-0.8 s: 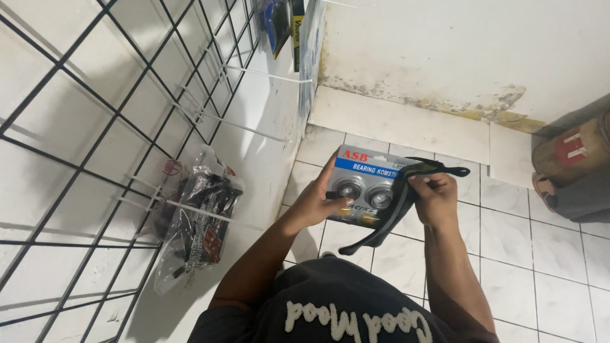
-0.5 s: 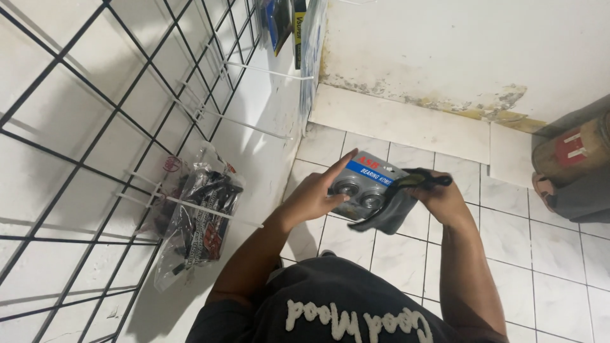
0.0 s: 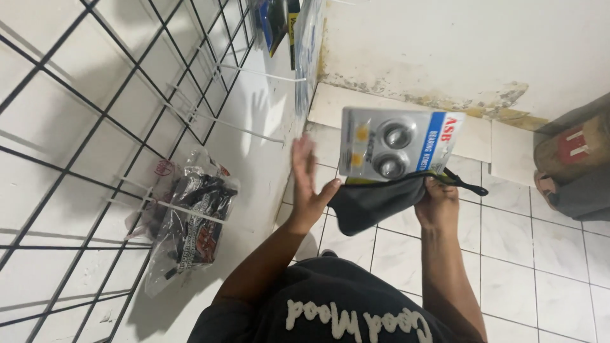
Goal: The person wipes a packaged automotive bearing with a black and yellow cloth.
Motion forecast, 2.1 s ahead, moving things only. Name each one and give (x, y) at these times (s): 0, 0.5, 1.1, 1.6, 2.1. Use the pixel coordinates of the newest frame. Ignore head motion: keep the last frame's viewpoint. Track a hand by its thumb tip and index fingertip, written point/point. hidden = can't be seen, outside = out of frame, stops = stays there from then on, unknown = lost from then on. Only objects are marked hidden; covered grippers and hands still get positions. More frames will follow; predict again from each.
ASB bearing blister pack: (398, 146) (364, 155) (347, 152) stops
black and yellow cloth: (379, 201) (360, 212) (358, 203) (379, 202) (368, 187)
left hand: (338, 178)/(296, 139) (338, 185)/(337, 170) (338, 179)/(335, 163) stops
right hand: (426, 176)/(426, 168) (388, 191)/(389, 174) (370, 195)/(371, 175) (380, 185)/(381, 176) (370, 177)/(377, 168)

